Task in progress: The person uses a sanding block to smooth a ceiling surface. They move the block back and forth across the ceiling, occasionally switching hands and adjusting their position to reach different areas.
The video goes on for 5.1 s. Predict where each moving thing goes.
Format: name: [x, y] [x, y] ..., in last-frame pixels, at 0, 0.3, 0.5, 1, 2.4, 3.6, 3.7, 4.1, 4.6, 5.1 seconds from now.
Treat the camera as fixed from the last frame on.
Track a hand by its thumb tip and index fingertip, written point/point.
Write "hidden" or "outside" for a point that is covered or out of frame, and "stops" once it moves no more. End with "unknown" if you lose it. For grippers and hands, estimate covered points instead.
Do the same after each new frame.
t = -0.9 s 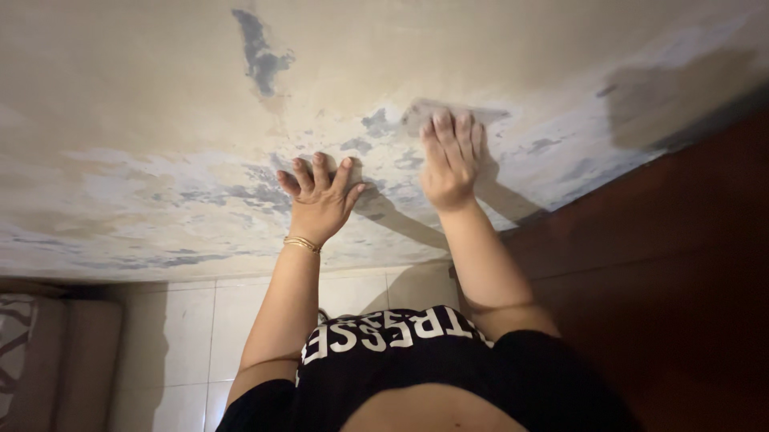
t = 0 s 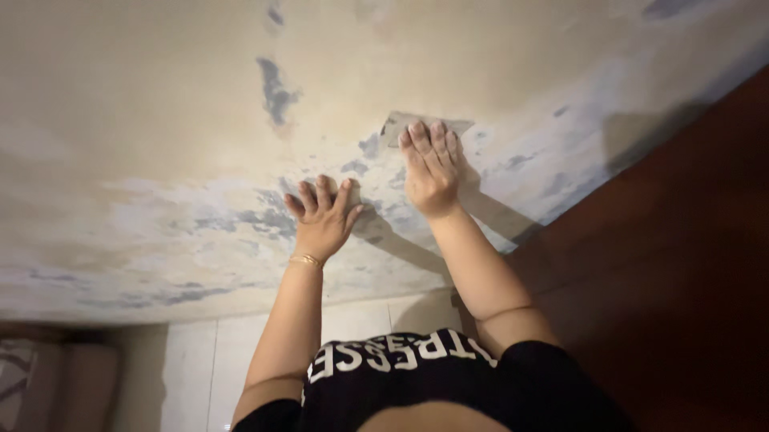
folded sandpaper sheet: [424, 132] outside [424, 48] outside [391, 241] [363, 177] [375, 170] [420, 163] [445, 156] [352, 179]
left hand: [360, 209]/[347, 182] [359, 212]/[348, 182] [351, 217]/[340, 187] [308, 208]/[283, 171] [364, 256]/[357, 224] [373, 188]/[394, 171] [389, 182]/[411, 165] [424, 179]/[445, 163] [434, 180]/[458, 160] [359, 197]/[378, 180]
right hand: [416, 148]/[404, 130] [413, 22]/outside [415, 73]/[393, 39] [427, 4]/outside [408, 237]/[402, 224] [497, 140]/[530, 104] stops

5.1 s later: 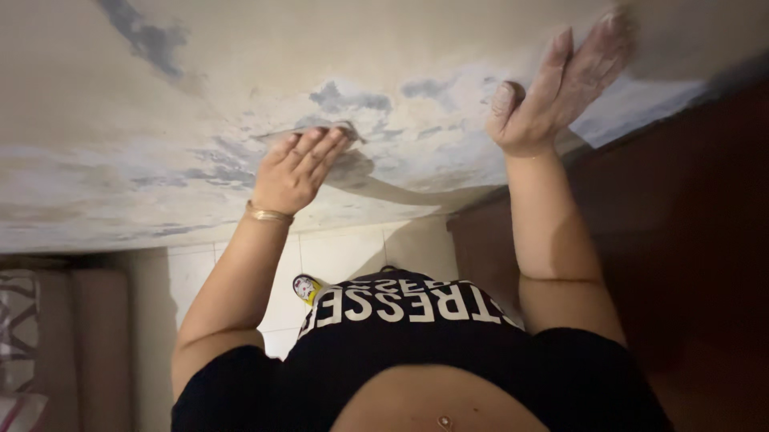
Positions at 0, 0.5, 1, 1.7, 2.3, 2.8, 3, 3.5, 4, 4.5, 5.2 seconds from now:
folded sandpaper sheet: [314, 136] [389, 123] [432, 103] [421, 110] [337, 137] [321, 136] [335, 132] [344, 136] [417, 78] [347, 119] [359, 126]
left hand: [326, 158]/[348, 137] [397, 144]/[427, 120] [429, 130]/[459, 106] [415, 140]/[442, 114] [352, 151]/[374, 131] [331, 154]/[350, 132] [346, 144]/[367, 120] [351, 147]/[373, 124] [410, 108]/[438, 78] [357, 130]/[373, 106] [369, 135]/[382, 110]
right hand: [510, 92]/[567, 40] [516, 104]/[561, 39] [513, 104]/[558, 35] [518, 97]/[562, 36] [517, 100]/[557, 38] [518, 98]/[558, 36] [520, 98]/[562, 36] stops

